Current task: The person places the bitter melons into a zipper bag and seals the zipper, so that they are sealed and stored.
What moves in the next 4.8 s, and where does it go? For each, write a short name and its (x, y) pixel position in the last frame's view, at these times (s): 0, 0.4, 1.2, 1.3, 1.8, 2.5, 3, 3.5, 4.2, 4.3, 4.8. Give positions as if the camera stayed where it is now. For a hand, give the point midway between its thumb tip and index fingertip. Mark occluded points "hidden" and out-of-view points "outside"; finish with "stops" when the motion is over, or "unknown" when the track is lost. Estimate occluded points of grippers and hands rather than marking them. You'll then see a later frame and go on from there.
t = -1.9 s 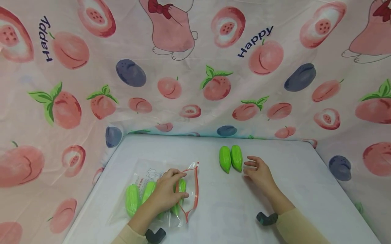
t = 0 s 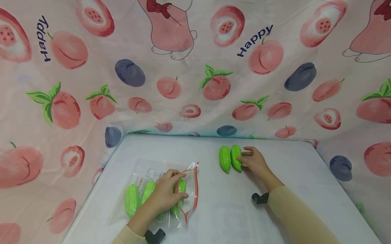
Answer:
green bitter melon: (236, 158) (236, 157) (236, 158) (237, 158) (238, 160) (239, 164) (238, 166) (237, 169) (232, 173) (231, 174) (226, 178)
right hand: (241, 152) (240, 154) (240, 155) (240, 155) (241, 157) (242, 161) (241, 163) (239, 166) (234, 170) (234, 171) (229, 175)

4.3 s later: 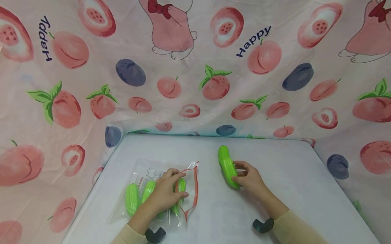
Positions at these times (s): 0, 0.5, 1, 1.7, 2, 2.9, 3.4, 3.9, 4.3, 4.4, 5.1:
green bitter melon: (230, 173) (225, 177) (220, 180) (213, 184) (209, 186) (199, 191) (195, 192) (192, 192) (191, 191) stops
right hand: (233, 170) (228, 173) (223, 177) (216, 182) (212, 184) (202, 188) (198, 188) (195, 187) stops

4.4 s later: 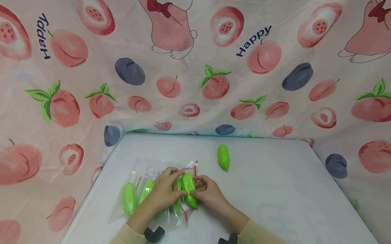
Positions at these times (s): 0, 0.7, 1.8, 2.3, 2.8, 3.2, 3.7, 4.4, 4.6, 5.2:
green bitter melon: (189, 190) (187, 191) (184, 191) (182, 191) (182, 192) (181, 194) (178, 199) stops

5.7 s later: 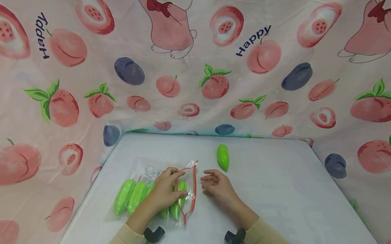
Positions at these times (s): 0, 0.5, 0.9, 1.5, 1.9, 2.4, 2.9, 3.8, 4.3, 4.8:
right hand: (204, 178) (211, 175) (217, 172) (227, 169) (232, 166) (233, 161) (231, 159) (227, 156) (227, 158) (225, 160)

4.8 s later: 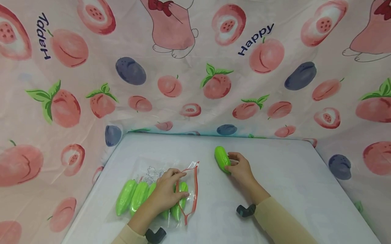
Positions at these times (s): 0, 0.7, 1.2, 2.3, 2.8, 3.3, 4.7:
green bitter melon: (222, 159) (222, 166) (219, 170) (208, 182) (202, 184) (198, 183) (193, 178)
right hand: (227, 160) (227, 166) (225, 171) (214, 183) (208, 185) (204, 184) (202, 177)

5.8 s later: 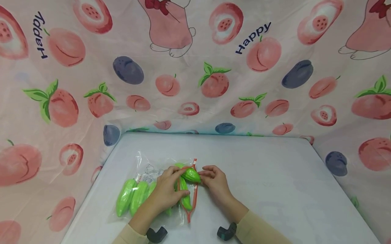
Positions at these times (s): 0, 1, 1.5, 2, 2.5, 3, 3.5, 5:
green bitter melon: (185, 194) (190, 190) (191, 188) (191, 189) (191, 191) (187, 194) (184, 195) (178, 199)
green bitter melon: (188, 173) (182, 172) stops
right hand: (202, 173) (199, 174) (198, 175) (201, 177) (202, 183) (197, 186) (193, 191) (196, 196)

